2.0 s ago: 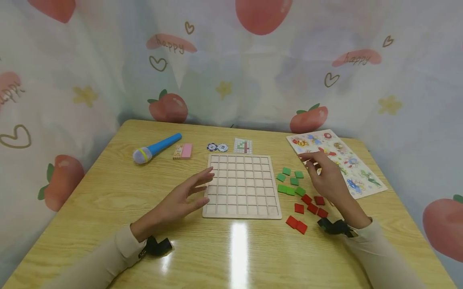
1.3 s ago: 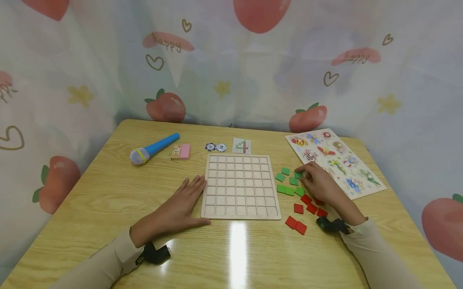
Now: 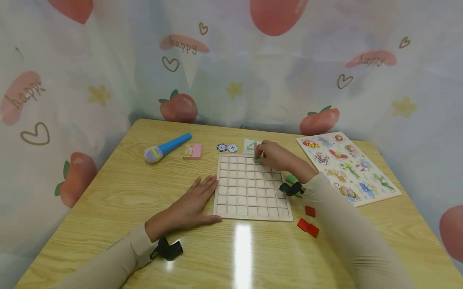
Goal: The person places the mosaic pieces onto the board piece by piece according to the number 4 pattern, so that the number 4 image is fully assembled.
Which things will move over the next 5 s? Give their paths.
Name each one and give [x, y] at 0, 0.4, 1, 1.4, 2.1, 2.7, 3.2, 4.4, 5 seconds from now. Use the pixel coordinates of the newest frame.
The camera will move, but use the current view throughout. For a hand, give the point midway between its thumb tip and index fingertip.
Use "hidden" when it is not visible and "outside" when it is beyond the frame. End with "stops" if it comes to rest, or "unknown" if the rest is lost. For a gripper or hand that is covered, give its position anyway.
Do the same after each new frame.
dark green square tile: [306, 183] [306, 183] [306, 183] [306, 183] [307, 182] [307, 180] [259, 169] [250, 167] [250, 167]
right hand: [258, 162] [259, 162] [287, 163] [313, 182] [311, 182] [308, 183] [261, 172] [289, 174] [314, 194]

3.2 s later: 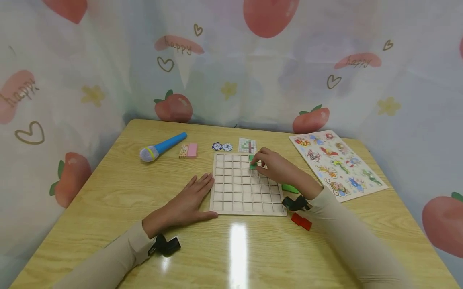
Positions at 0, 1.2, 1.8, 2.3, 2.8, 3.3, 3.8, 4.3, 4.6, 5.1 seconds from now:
light green square tile: hidden hidden [303, 188] [302, 188] [293, 174] [241, 170] stops
right hand: [256, 169] [283, 170] [307, 190] [304, 189] [291, 181] [241, 172] [240, 173] [296, 179] [297, 187] [296, 188]

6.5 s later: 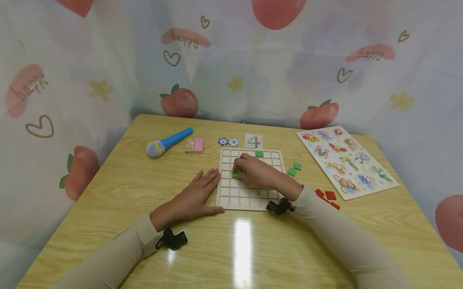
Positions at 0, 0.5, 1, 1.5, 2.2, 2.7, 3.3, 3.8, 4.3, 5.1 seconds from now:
dark green square tile: [297, 166] [297, 166] [297, 166] [298, 166] [284, 171] [234, 182] stops
light green square tile: [293, 182] [293, 182] [293, 182] [293, 182] [293, 182] [293, 182] [293, 182] [293, 182] [292, 182] [272, 178]
right hand: [236, 177] [255, 175] [307, 167] [301, 171] [287, 173] [237, 185] [253, 180] [299, 183] [296, 184] [276, 183]

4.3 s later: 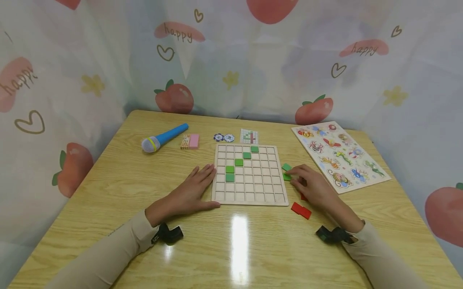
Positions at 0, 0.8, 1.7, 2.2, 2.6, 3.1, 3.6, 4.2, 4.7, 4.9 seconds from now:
light green square tile: [287, 177] [267, 173] [239, 178] stops
dark green square tile: [287, 167] [287, 167] [287, 167] [287, 167] [287, 167] [287, 169] [275, 171] [248, 178] stops
right hand: [291, 179] [271, 177] [245, 182] [299, 166] [293, 169] [289, 172] [277, 173] [251, 182] [288, 165] [324, 169]

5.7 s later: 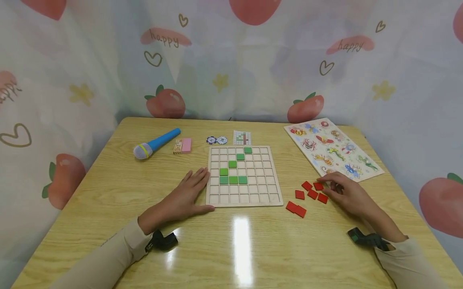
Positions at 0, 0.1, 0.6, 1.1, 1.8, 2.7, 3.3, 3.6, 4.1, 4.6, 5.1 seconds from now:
red square tile: [318, 186] [318, 186] [318, 185] [289, 175] [251, 179] [248, 156] stops
red square tile: [300, 212] [300, 212] [300, 212] [300, 212] [300, 212] [300, 212] [300, 212] [300, 212] [300, 210] [298, 195] [255, 164]
right hand: [324, 188] [323, 187] [322, 187] [293, 179] [255, 183] [251, 160] [287, 180] [305, 210] [303, 215] [298, 197] [259, 168]

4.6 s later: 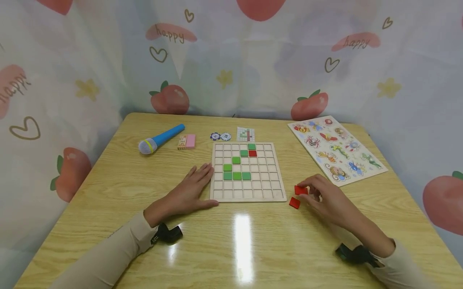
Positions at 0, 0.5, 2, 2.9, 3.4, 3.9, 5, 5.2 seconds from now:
red square tile: [302, 191] [259, 161] [254, 160] stops
red square tile: [294, 203] [294, 203] [295, 202] [261, 171] [254, 167] stops
red square tile: [303, 191] [303, 191] [303, 191] [303, 191] [303, 191] [303, 191] [300, 188] [284, 184]
right hand: [301, 193] [262, 165] [296, 208] [264, 175] [256, 171] [297, 174] [300, 191] [286, 187]

